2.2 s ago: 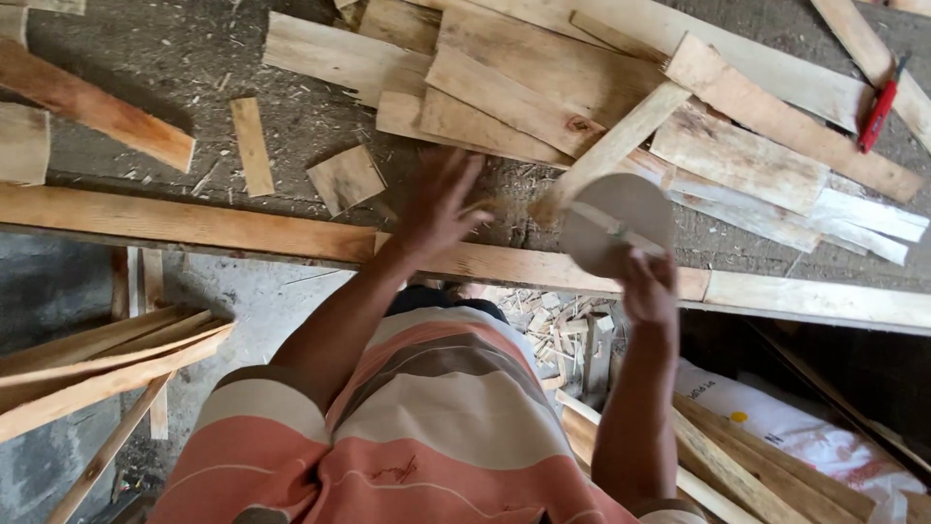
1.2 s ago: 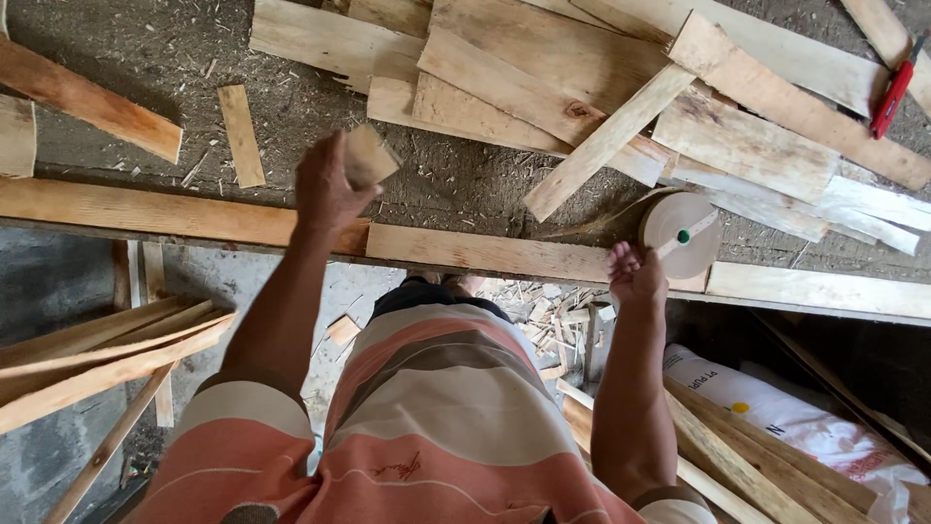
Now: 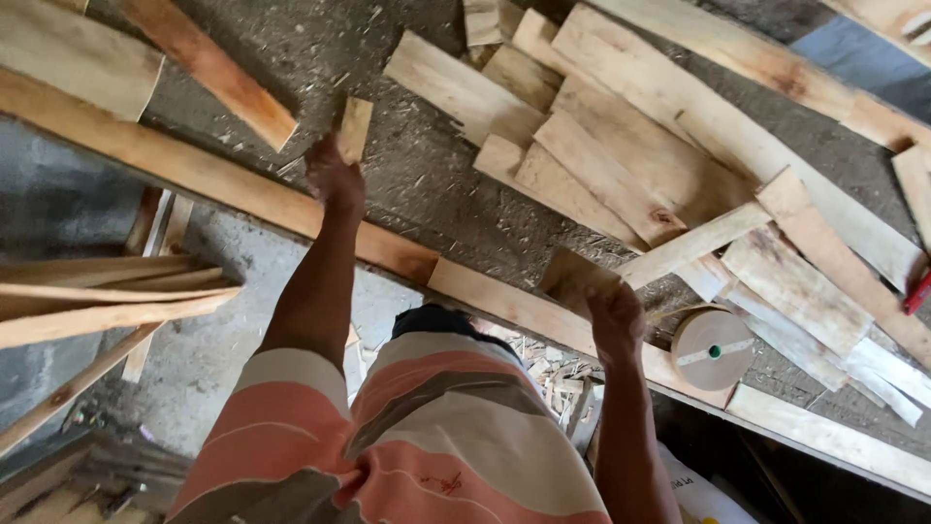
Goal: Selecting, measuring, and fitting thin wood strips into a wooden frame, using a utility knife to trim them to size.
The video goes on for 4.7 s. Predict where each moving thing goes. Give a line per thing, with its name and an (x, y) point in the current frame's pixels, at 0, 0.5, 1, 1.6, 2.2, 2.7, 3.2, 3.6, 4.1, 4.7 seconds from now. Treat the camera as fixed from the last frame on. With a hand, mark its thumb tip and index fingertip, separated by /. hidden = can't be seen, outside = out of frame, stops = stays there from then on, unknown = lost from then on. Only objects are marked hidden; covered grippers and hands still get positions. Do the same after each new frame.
small square veneer scrap: (577, 279) (492, 194) (558, 220) (585, 241) (503, 259) (501, 287) (550, 310) (610, 343) (607, 399) hidden
short narrow veneer scrap: (354, 131) (467, 143) (571, 187) (607, 212) (516, 224) (514, 250) (571, 280) (621, 332) (623, 404) hidden
small pale ragged veneer scrap: (482, 20) (482, 20) (539, 6) outside hidden hidden hidden hidden hidden hidden
left hand: (356, 162)/(338, 136) (456, 163)/(456, 164) (533, 59)/(535, 26) (535, 0)/outside (429, 199)/(431, 203) (298, 166)/(302, 164) (411, 182)/(411, 176) (566, 330)/(574, 318) (571, 295)/(567, 292) (516, 276)/(511, 274)
right hand: (588, 290)/(596, 295) (513, 201)/(504, 204) (568, 231)/(567, 216) (584, 259)/(591, 242) (522, 264)/(524, 256) (517, 288)/(526, 279) (550, 311)/(550, 302) (599, 354)/(600, 342) (592, 408)/(595, 409) (691, 368)/(694, 362)

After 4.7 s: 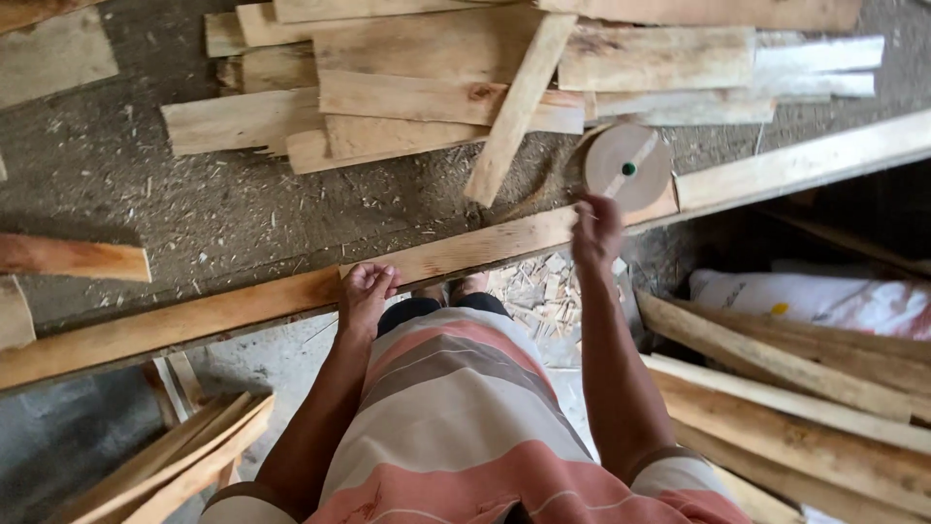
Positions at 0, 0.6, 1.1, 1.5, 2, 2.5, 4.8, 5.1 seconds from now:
long narrow pale veneer strip: (521, 109) (477, 95) (657, 134) (662, 102) (648, 109) (612, 52) (593, 38) (593, 38)
wide veneer sheet: (422, 47) (422, 47) (422, 47) (422, 47) (432, 69) (285, 53) outside (407, 61)
red utility knife: outside outside outside outside outside outside hidden (413, 189)
left hand: (391, 268)/(388, 270) (331, 173)/(328, 177) (346, 133)/(336, 125) (347, 154)/(343, 149) (333, 99)/(325, 95) (138, 110)/(131, 106) (296, 193)/(298, 186) (321, 213)/(325, 199)
right hand: (588, 209)/(590, 200) (462, 203)/(462, 205) (599, 155)/(592, 162) (595, 121)/(593, 126) (590, 141)/(587, 144) (565, 122)/(555, 137) unknown

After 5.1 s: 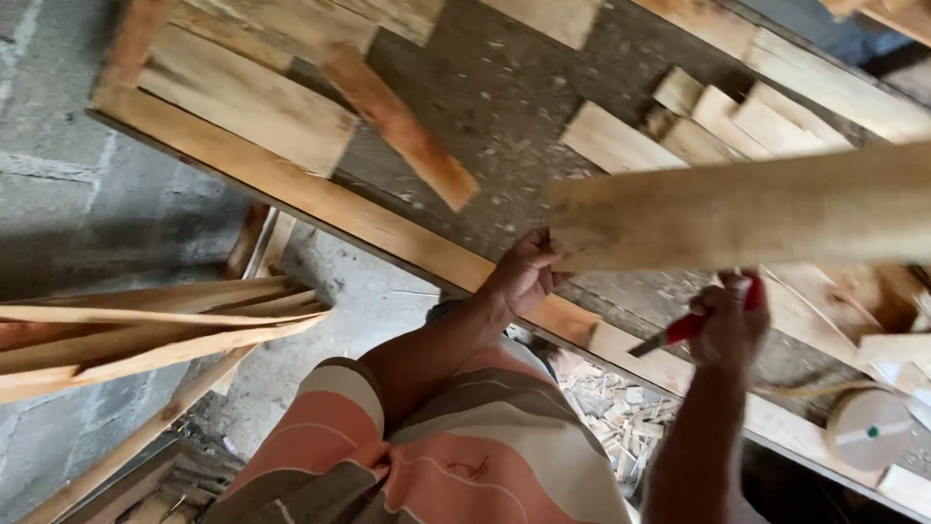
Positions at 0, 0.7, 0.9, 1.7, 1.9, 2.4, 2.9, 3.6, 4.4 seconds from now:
wide veneer sheet: (742, 211) (743, 233) (757, 277) (814, 381) (806, 393) (591, 314) (496, 254) (459, 228) (459, 224)
red utility knife: (691, 325) (678, 341) (690, 382) (776, 504) (784, 520) (673, 426) (535, 309) (471, 275) (460, 251)
reddish-orange veneer strip: (400, 127) (368, 115) (374, 119) (677, 183) (737, 192) (683, 214) stops
left hand: (558, 245)/(564, 233) (430, 159)/(446, 136) (419, 161)/(442, 143) (675, 212)/(726, 203) (731, 224)/(779, 208) (483, 230)/(491, 217) (381, 208)/(387, 198) (345, 197)/(354, 187) (325, 206)/(330, 186)
right hand: (744, 275)/(741, 265) (719, 280)/(727, 295) (734, 325)/(742, 340) (745, 461)/(766, 453) (754, 476)/(763, 469) (653, 353)/(662, 331) (478, 296)/(507, 213) (440, 274)/(467, 189) (439, 261)/(457, 177)

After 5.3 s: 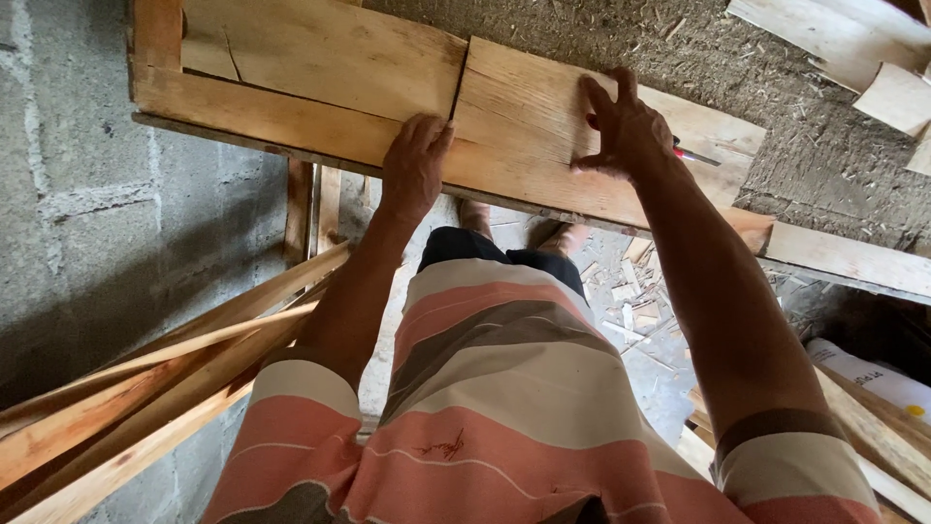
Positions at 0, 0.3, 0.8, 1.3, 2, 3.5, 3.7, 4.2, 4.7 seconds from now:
red utility knife: (681, 151) (683, 150) (712, 165) (734, 177) (734, 179) (836, 159) (811, 187) (739, 206) (741, 189)
left hand: (443, 150)/(451, 121) (442, 146)/(450, 122) (443, 140)/(445, 124) (444, 137)/(443, 127) (439, 142)/(440, 131) (580, 141)/(594, 93) (592, 134)/(609, 85) (590, 136)/(602, 87) (511, 104)/(506, 73)
right hand: (573, 177)/(586, 78) (577, 161)/(594, 75) (672, 144)/(679, 124) (720, 180)/(727, 170) (717, 182)/(725, 172) (883, 190)/(859, 178) (803, 213)/(807, 200) (705, 205)/(705, 201) (711, 192)/(716, 184)

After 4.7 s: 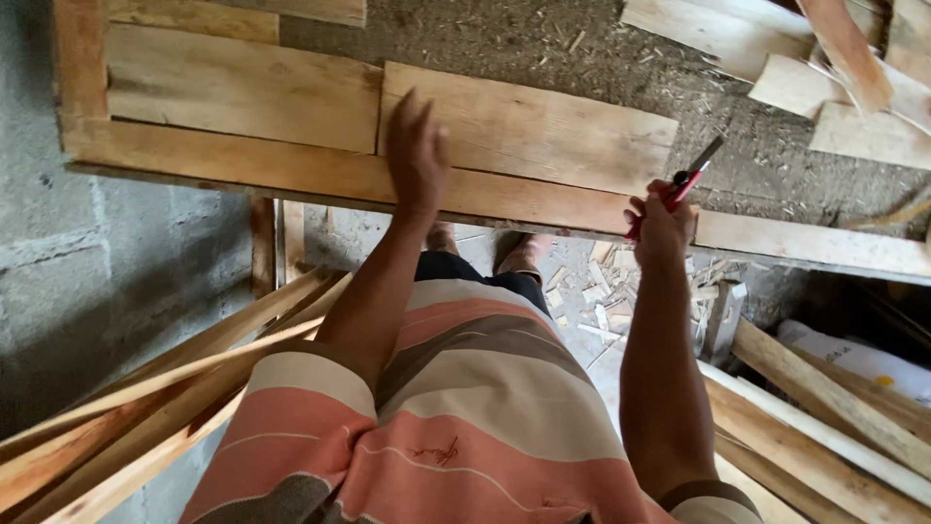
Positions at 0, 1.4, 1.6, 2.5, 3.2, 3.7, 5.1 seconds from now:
wide veneer sheet: (527, 131) (537, 147) (536, 141) (526, 110) (528, 55) (513, 11) outside
red utility knife: (678, 188) (711, 181) (708, 174) outside outside outside outside
veneer strip with a dark knot: hidden (929, 115) (929, 115) (929, 115) outside outside (893, 39)
pale veneer piece with a jagged edge: (713, 29) (713, 29) (713, 29) (713, 29) outside outside outside
left hand: (445, 124)/(435, 95) (384, 138)/(382, 128) (388, 136)/(385, 126) (380, 113)/(375, 102) (359, 67)/(353, 56) (346, 22)/(344, 14) outside
right hand: (651, 193)/(655, 185) (680, 189)/(686, 180) (679, 183)/(685, 174) (677, 34)/outside (741, 14)/outside (772, 33)/outside outside

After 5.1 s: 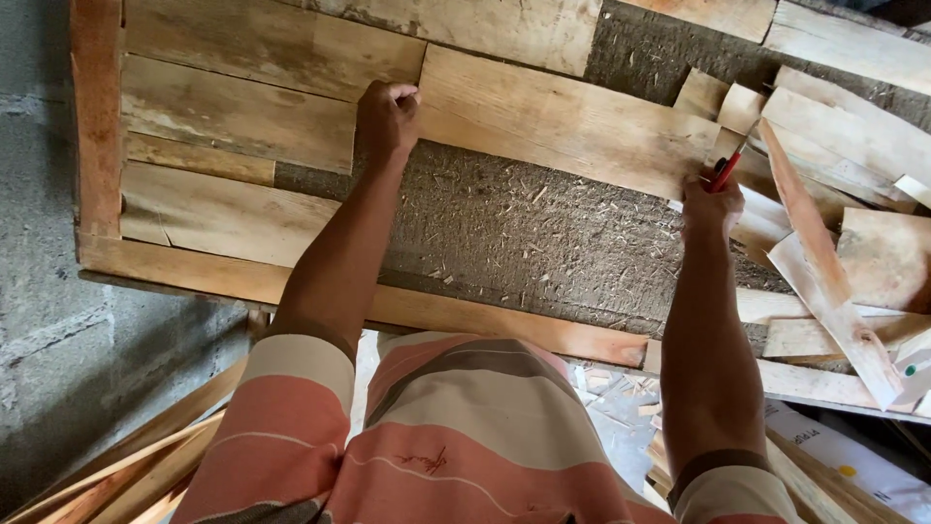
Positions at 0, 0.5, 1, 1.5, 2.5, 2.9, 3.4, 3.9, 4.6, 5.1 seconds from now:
red utility knife: (724, 170) (725, 166) (721, 166) (715, 163) (713, 166) (643, 151) (589, 138) (589, 135) (583, 144) (599, 148)
left hand: (415, 92)/(411, 91) (414, 92)/(413, 90) (415, 93)/(412, 91) (413, 85)/(421, 61) (411, 89)/(418, 67) (414, 86)/(418, 64) (413, 91)/(418, 64) (422, 100)/(410, 60) (419, 99)/(409, 54) (413, 85)/(416, 61)
right hand: (689, 176)/(701, 172) (690, 172)/(706, 166) (686, 171)/(701, 174) (684, 165)/(701, 173) (685, 170)/(696, 169) (628, 157)/(643, 147) (586, 145)/(604, 118) (582, 144)/(590, 125) (579, 176)/(602, 114) (586, 170)/(604, 125)

